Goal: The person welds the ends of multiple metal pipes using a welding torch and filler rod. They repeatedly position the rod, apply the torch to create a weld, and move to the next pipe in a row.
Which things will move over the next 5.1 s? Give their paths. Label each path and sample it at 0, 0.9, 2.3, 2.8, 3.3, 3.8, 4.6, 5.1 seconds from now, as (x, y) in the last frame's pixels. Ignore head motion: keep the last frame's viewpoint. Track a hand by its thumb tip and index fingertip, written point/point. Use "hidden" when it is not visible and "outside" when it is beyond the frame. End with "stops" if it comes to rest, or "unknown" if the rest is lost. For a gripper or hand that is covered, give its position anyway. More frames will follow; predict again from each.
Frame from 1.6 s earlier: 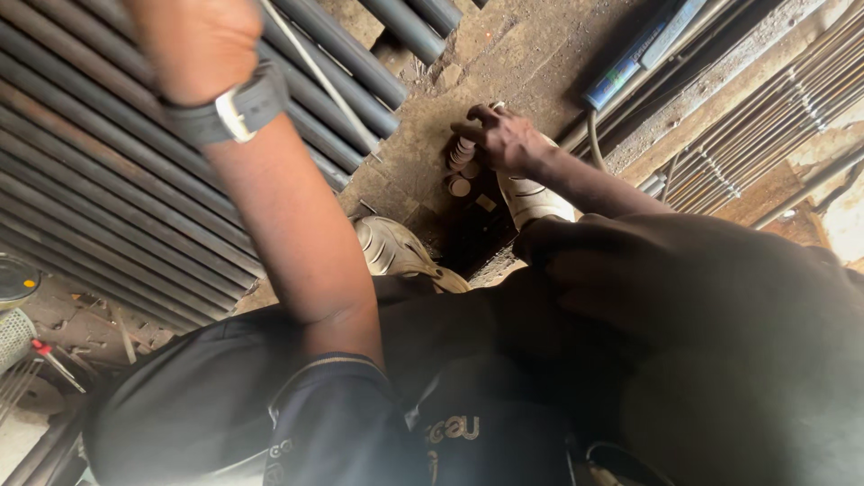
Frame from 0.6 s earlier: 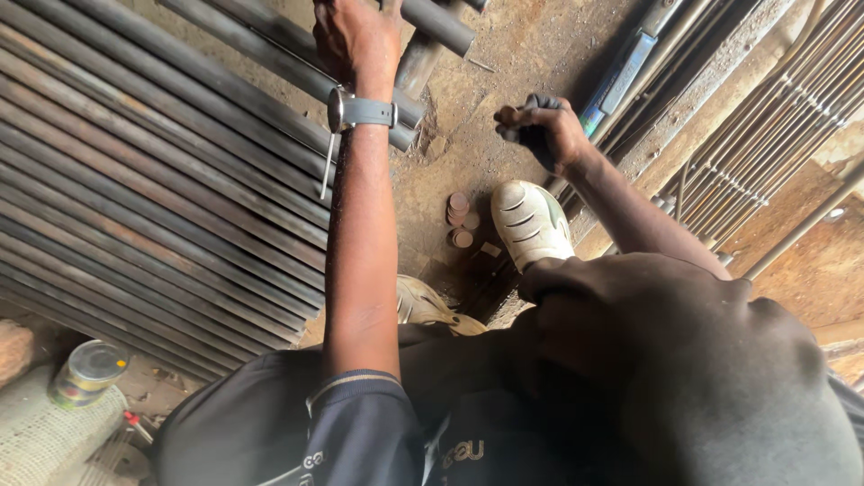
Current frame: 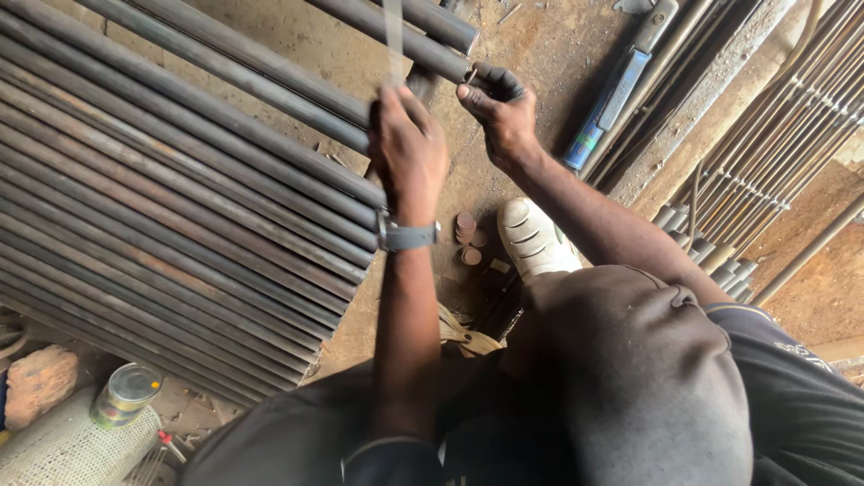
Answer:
blue welding electrode holder: (616, 94) (616, 94) (704, 228) (649, 235) (647, 232) (647, 230) (698, 229) (698, 229)
thin metal filler rod: (394, 68) (462, 135) (486, 131) (487, 129) (489, 130) (486, 127) (417, 97) (416, 81)
dark steel pipe: (391, 32) (391, 32) (391, 32) (391, 32) (391, 32) (391, 32) (391, 32) (431, 25)
left hand: (410, 97)/(398, 95) (462, 146)/(464, 154) (485, 138)/(497, 148) (486, 136)/(499, 145) (489, 135)/(501, 148) (483, 146)/(493, 145) (432, 91)/(433, 106) (396, 2)/(394, 6)
right hand: (466, 91)/(475, 68) (471, 78)/(479, 59) (653, 281)/(735, 193) (629, 280)/(689, 202) (619, 284)/(683, 199) (616, 280)/(684, 196) (639, 278)/(745, 198) (682, 253)/(746, 209)

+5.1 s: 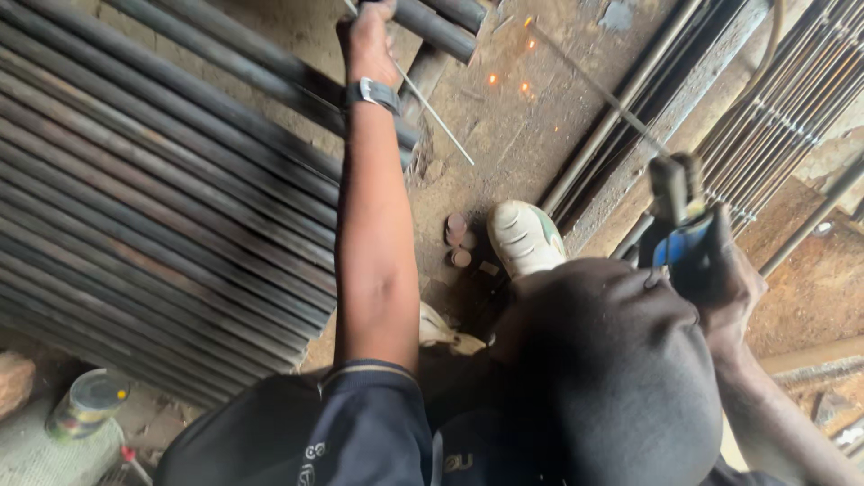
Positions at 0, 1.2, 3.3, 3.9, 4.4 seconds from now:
blue welding electrode holder: (682, 234) (632, 225) (578, 111) stops
thin metal filler rod: (408, 81) (405, 93) hidden (319, 181) (320, 174)
dark steel pipe: (425, 23) outside (439, 56) stops
dark steel pipe: (277, 57) (277, 57) (277, 57) (360, 97) (366, 88)
small rusty metal disc: hidden hidden hidden (462, 133) (418, 105)
left hand: (390, 0)/(387, 5) outside/(356, 2) (323, 106)/(296, 107) (369, 70)/(327, 61) (363, 65)/(321, 58)
right hand: (667, 256)/(728, 214) (625, 261)/(660, 197) (456, 222)/(452, 210) (471, 138)/(471, 126) (413, 117)/(423, 97)

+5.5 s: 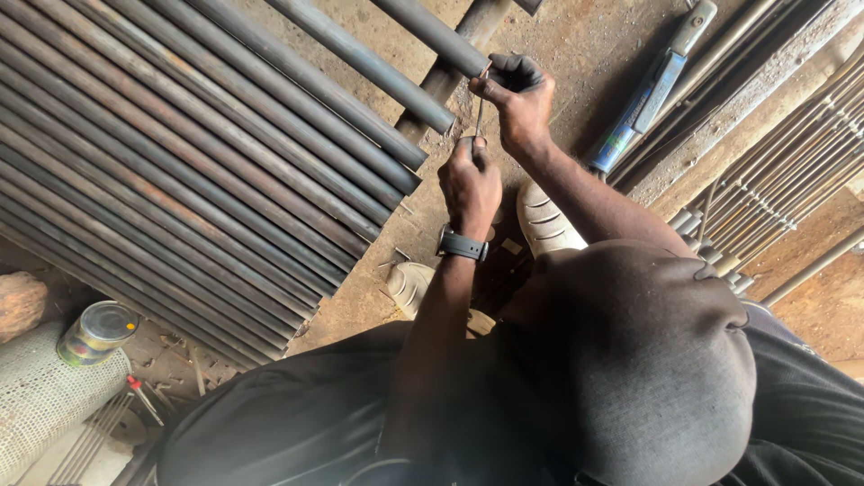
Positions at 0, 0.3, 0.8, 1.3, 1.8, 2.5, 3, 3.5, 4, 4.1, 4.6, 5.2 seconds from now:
blue welding electrode holder: (648, 97) (648, 97) (655, 93) (783, 226) (658, 264) (651, 264) (651, 262) (649, 262) (693, 261) (693, 263) (665, 257) (650, 245)
thin metal filler rod: (477, 132) (480, 130) (472, 136) (474, 138) (477, 138) (480, 141) (478, 140) (481, 139) (412, 62) (390, 27) (369, 112) (374, 114)
dark steel pipe: (429, 31) (429, 31) (429, 31) (429, 31) (429, 31) (429, 31) (429, 31) (429, 31) (429, 31) (426, 42) (459, 13) (460, 12)
left hand: (479, 144)/(482, 148) (483, 138)/(487, 144) (471, 146)/(472, 149) (473, 151)/(473, 154) (474, 148)/(476, 153) (477, 150)/(479, 150) (481, 159)/(478, 156) (480, 153)/(477, 155) (442, 63)/(433, 85) (415, 38)/(394, 37) outside outside
right hand: (479, 82)/(489, 64) (502, 90)/(522, 57) (668, 73)/(659, 88) (744, 268)/(782, 212) (630, 293)/(697, 235) (623, 298)/(685, 234) (626, 289)/(686, 231) (630, 298)/(687, 234) (635, 288)/(733, 231) (636, 290)/(736, 233) (635, 284)/(709, 230) (622, 277)/(686, 214)

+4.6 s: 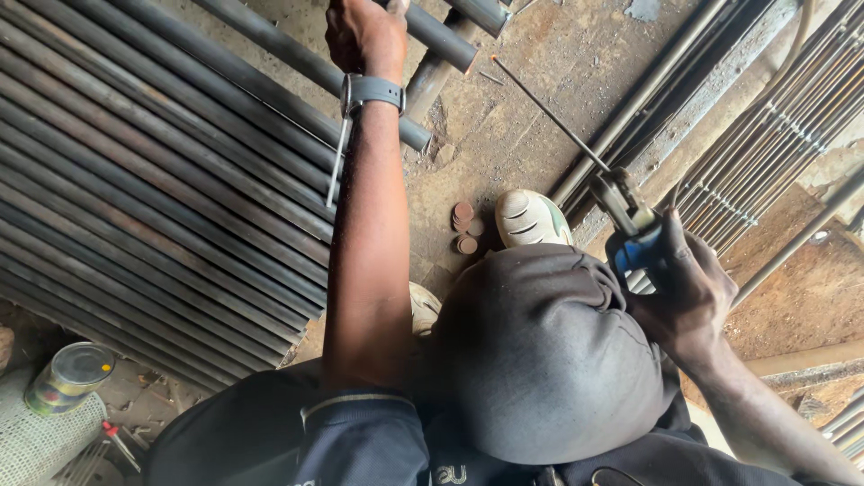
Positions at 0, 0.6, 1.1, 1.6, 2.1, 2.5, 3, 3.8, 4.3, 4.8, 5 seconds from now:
blue welding electrode holder: (639, 243) (623, 234) (624, 233) (625, 236) (638, 237) (676, 195) (613, 137) (622, 85) stops
thin metal filler rod: (344, 128) (349, 129) (350, 130) (350, 142) (351, 134) (385, 12) (348, 92) (304, 189) (348, 232) (372, 153) (385, 108)
dark steel pipe: (423, 27) (423, 26) (424, 27) (423, 27) (422, 27) (422, 30) (455, 52) (401, 111) hidden hidden hidden
left hand: (403, 4)/(368, 4) (404, 1)/outside (402, 2)/outside (403, 7)/(370, 1) (404, 3)/(385, 5) (409, 5)/(387, 15) (410, 31)/(396, 40) (234, 152)/(232, 160) (267, 113)/(265, 116) (334, 93)/(333, 88) (385, 127)/(384, 119)
right hand: (613, 272)/(675, 213) (600, 265)/(652, 199) (597, 266)/(652, 200) (596, 257)/(644, 197) (607, 257)/(669, 198) (636, 223)/(707, 173) (625, 124)/(621, 116) (450, 187)/(449, 170) (478, 164)/(474, 153) (482, 152)/(485, 130) (461, 134)/(470, 112)

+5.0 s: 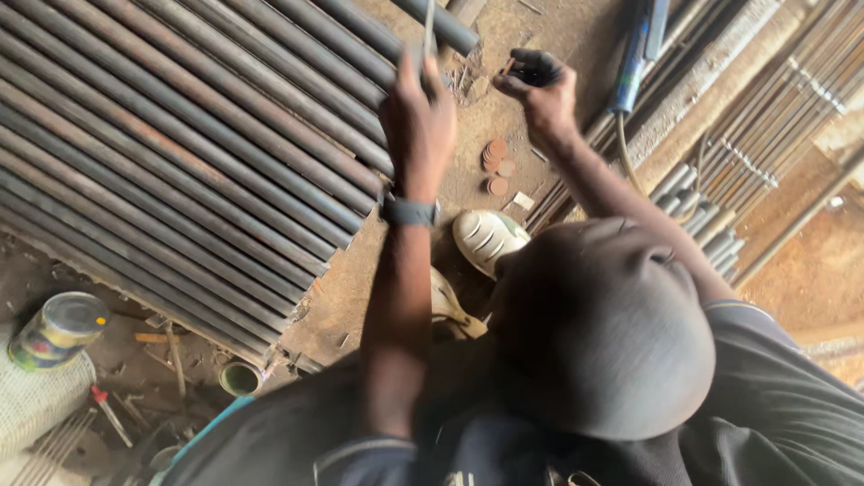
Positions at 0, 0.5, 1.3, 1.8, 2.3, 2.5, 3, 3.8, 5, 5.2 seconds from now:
blue welding electrode holder: (640, 47) (640, 47) (640, 47) (640, 47) (640, 47) (640, 47) (648, 40) (663, 211) (645, 202) (646, 202)
thin metal filler rod: (429, 40) (479, 118) (485, 106) (485, 106) (487, 106) (487, 106) (486, 108) (496, 103) (496, 112) (496, 111)
small rusty metal disc: (506, 69) (486, 27) (493, 33) (493, 30) (494, 32) (495, 31) (496, 31) (496, 31) hidden hidden
left hand: (429, 62)/(426, 55) (482, 138)/(481, 132) (489, 119)/(487, 114) (489, 117)/(488, 110) (491, 115)/(490, 108) (490, 117)/(490, 111) (489, 119)/(490, 117) (496, 114)/(500, 114) (500, 116)/(504, 115) (503, 121)/(499, 116)
right hand: (498, 83)/(509, 59) (474, 47)/(486, 19) (482, 51)/(495, 25) (482, 48)/(494, 24) (483, 48)/(494, 26) (482, 46)/(493, 25) outside/(677, 4) (675, 213)/(734, 162) (644, 241)/(714, 158) (642, 236)/(712, 160)

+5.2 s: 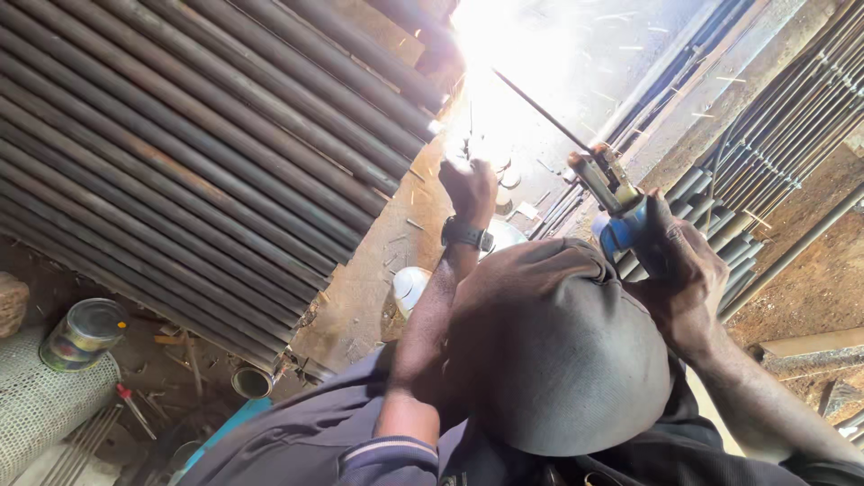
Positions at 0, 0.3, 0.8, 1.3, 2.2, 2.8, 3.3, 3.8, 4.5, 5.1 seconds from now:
blue welding electrode holder: (625, 223) (638, 221) (655, 225) (640, 214) (635, 211) (679, 194) (650, 108) (609, 92) stops
thin metal filler rod: (470, 135) (472, 129) (363, 17) (353, 104) (356, 100) (353, 106) hidden hidden (349, 144) (363, 103)
blue-grey steel pipe: (412, 20) (412, 20) (407, 29) (448, 3) (452, 4) (454, 5) (505, 2) hidden hidden hidden
dark steel pipe: (367, 50) (367, 50) (367, 50) (367, 50) (367, 50) (367, 50) (367, 50) (367, 50) (391, 57) (420, 24)
small rusty metal disc: hidden hidden hidden hidden hidden hidden hidden hidden (496, 151) (511, 140)
left hand: (476, 145)/(474, 139) (480, 138)/(479, 139) (400, 34)/(357, 18) outside outside outside outside unknown
right hand: (600, 264)/(657, 193) (607, 269)/(681, 198) (616, 268)/(696, 202) (620, 253)/(675, 199) (601, 262)/(660, 191) (623, 229)/(719, 167) (654, 95)/(670, 87) (518, 176)/(506, 155) (528, 154)/(496, 150) (506, 149)/(505, 124)

